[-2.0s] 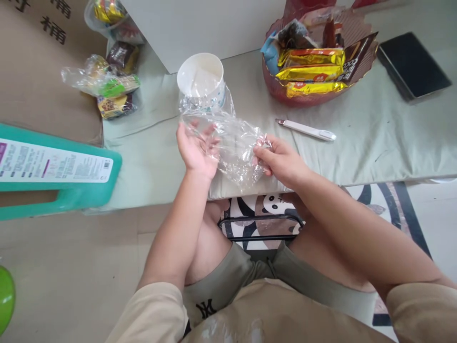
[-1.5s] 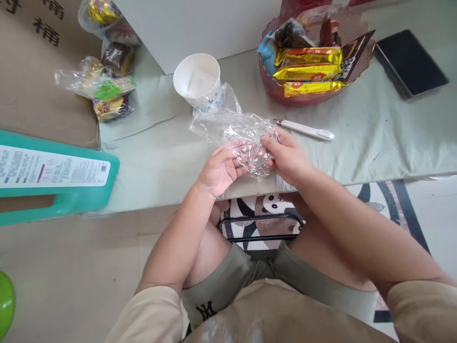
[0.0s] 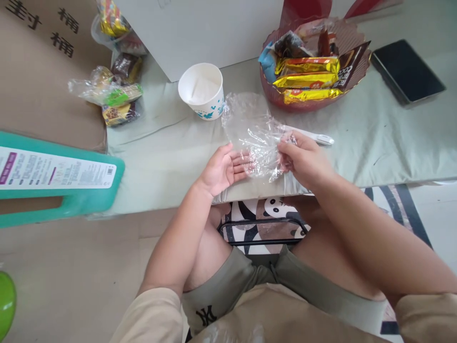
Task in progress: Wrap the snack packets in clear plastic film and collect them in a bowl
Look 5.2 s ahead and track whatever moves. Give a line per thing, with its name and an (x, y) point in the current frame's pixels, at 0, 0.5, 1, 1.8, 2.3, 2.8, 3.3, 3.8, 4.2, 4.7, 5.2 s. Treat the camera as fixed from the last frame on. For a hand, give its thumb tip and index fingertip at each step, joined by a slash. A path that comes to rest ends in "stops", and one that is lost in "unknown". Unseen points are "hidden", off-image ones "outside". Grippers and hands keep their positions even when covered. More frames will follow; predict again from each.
clear plastic film sheet: (251, 138) (252, 169) (261, 161) (266, 171) (262, 173) (246, 167) (239, 160) (251, 155) (245, 126) (254, 129) (238, 125)
left hand: (237, 141)/(249, 153) (242, 164)/(233, 157) (248, 150)/(250, 144) (242, 154)/(235, 158) (243, 147)/(240, 144) (232, 141)/(228, 140) (224, 138)/(223, 136) (238, 146)/(236, 131) (233, 135)/(233, 137) (240, 141)/(241, 141) (223, 131)/(223, 132)
right hand: (271, 146)/(282, 147) (266, 151)/(270, 157) (277, 147)/(288, 145) (269, 151)/(278, 149) (273, 160)/(278, 164) (257, 171)/(260, 167) (265, 186)/(259, 184) (262, 151)/(272, 145) (283, 133)/(281, 137) (274, 139)/(286, 147) (271, 150)/(281, 133)

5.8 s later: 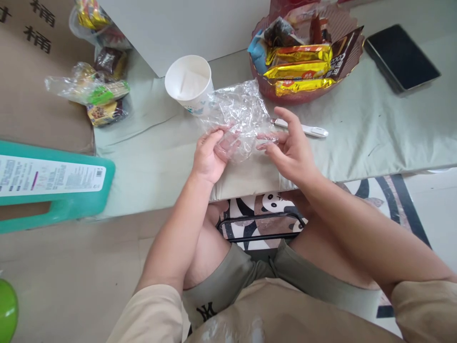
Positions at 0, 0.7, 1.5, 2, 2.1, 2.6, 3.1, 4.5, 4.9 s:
clear plastic film sheet: (236, 119) (234, 116) (239, 119) (236, 132) (241, 136) (251, 147) (248, 151) (248, 141) (251, 141)
left hand: (223, 129)/(225, 131) (215, 128)/(215, 129) (215, 124)/(221, 125) (215, 123)/(219, 129) (225, 125)/(226, 132) (229, 126)/(232, 136) (231, 125)/(230, 133) (231, 140)/(231, 136) (233, 146)/(227, 140)
right hand: (260, 147)/(270, 112) (274, 128)/(265, 134) (255, 141)/(259, 115) (265, 131)/(262, 121) (258, 135)/(257, 127) (257, 142)/(262, 138) (268, 126)/(267, 137) (263, 136)/(262, 131) (264, 138)/(270, 130)

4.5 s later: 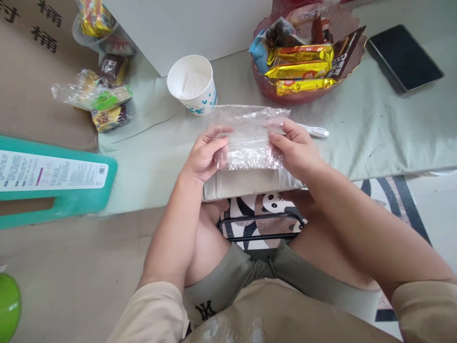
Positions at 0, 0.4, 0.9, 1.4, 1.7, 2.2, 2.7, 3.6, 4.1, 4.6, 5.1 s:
clear plastic film sheet: (248, 140) (251, 140) (258, 124) (251, 134) (235, 127) (193, 71) (205, 86) stops
green-edged cracker packet: (104, 98) (104, 98) (104, 98) (104, 98) (104, 98) (104, 98) (104, 98) (91, 104) (98, 100) (161, 136) (215, 148)
clear plastic film sheet: (89, 95) (89, 95) (89, 95) (89, 95) (89, 95) (89, 95) (89, 95) (65, 102) (80, 101) (140, 134) (206, 150)
film-wrapped yellow snack packet: (88, 79) (88, 79) (88, 79) (88, 79) (88, 79) (88, 79) (88, 79) (88, 79) (88, 79) (119, 114) (140, 116)
white paper cup with blue print: (193, 85) (193, 85) (193, 85) (193, 85) (193, 85) (199, 86) (208, 87) stops
left hand: (231, 139)/(231, 134) (233, 145)/(228, 139) (247, 141)/(240, 127) (251, 135)/(255, 135) (236, 132)/(223, 132) (194, 84)/(192, 66) (189, 57)/(192, 55) (155, 121)/(157, 136) (172, 128)/(165, 141) (142, 130)/(157, 121) (217, 155)/(230, 150)
right hand: (263, 135)/(262, 130) (264, 137)/(271, 129) (259, 137)/(267, 139) (251, 142)/(262, 129) (261, 135)/(266, 131) (262, 131)/(262, 133) (264, 126)/(262, 130) (115, 117)/(91, 99) (110, 101)/(118, 111) (174, 141)/(161, 142) (243, 152)/(242, 138)

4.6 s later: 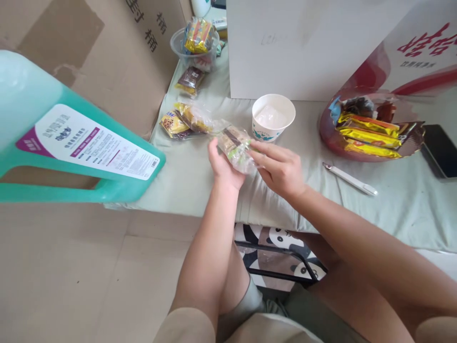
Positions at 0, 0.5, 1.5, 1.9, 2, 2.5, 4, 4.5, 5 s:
green-edged cracker packet: (236, 150) (292, 176) (335, 194) (313, 165) (320, 173) (342, 169) (327, 162) (319, 159) (281, 142)
clear plastic film sheet: (233, 146) (290, 178) (334, 200) (309, 181) (316, 188) (345, 174) (329, 164) (321, 162) (276, 140)
white utility knife: (351, 179) (351, 179) (351, 179) (351, 179) (351, 179) (351, 179) (339, 176) (326, 180) (327, 179)
film-wrapped yellow snack packet: (194, 117) (210, 123) stops
left hand: (218, 138)/(238, 136) (296, 184)/(297, 181) (343, 198)/(331, 162) (309, 158)/(303, 155) (313, 163)/(306, 160) (345, 169)/(329, 169) (334, 174)/(308, 163) (325, 165)/(301, 158) (277, 135)/(268, 128)
right hand: (256, 159)/(242, 156) (316, 187)/(313, 173) (336, 186)/(325, 178) (317, 195)/(319, 173) (309, 199)/(310, 183) (328, 189)/(327, 191) (343, 176)/(325, 191) (322, 183)/(324, 201) (329, 183)/(321, 192)

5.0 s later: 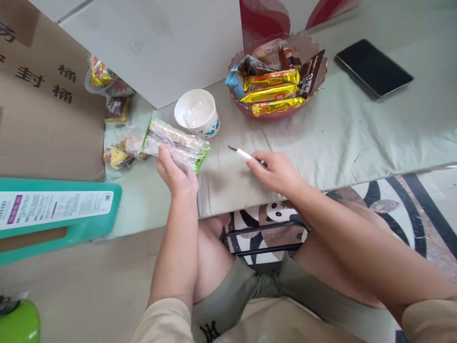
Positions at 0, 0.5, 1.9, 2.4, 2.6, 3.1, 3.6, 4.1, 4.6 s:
green-edged cracker packet: (176, 146) (248, 166) (243, 175) (243, 176) (241, 177) (240, 179) (243, 170) (253, 177) (345, 34)
clear plastic film sheet: (171, 146) (247, 166) (242, 185) (242, 191) (239, 188) (240, 196) (237, 194) (239, 185) (256, 179)
white utility knife: (248, 157) (275, 141) (283, 143) stops
left hand: (159, 144)/(171, 135) (233, 156)/(218, 149) (217, 199)/(219, 206) (208, 200)/(210, 171) (215, 188)/(208, 168) (217, 201)/(211, 185) (205, 182)/(203, 175) (202, 160)/(205, 154) (210, 158)/(210, 153)
right hand: (247, 161)/(250, 171) (280, 146)/(270, 133) (255, 194)/(248, 186) (250, 202)/(235, 183) (243, 195)/(228, 166) (244, 189)/(225, 174) (241, 183)/(230, 158) (248, 198)/(235, 166) (332, 25)/(327, 28)

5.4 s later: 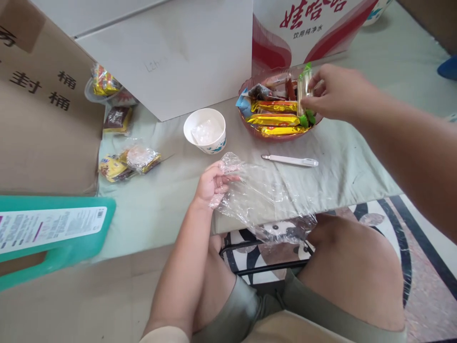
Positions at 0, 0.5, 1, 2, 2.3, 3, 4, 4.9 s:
clear plastic film sheet: (263, 198) (249, 192) (243, 191) (232, 188) (227, 191) (238, 215) (238, 204) (244, 217)
left hand: (226, 173)/(225, 168) (217, 178)/(210, 168) (199, 182)/(196, 175) (197, 173)/(225, 181) (225, 182)/(227, 187) (232, 197)/(235, 205) (230, 189)/(231, 177) (239, 196)/(244, 180)
right hand: (302, 95)/(312, 91) (267, 177)/(264, 176) (265, 173)/(261, 175) (244, 217)/(227, 201) (238, 232)/(224, 225) (254, 178)/(254, 168) (252, 178)/(249, 178) (251, 192)/(248, 165)

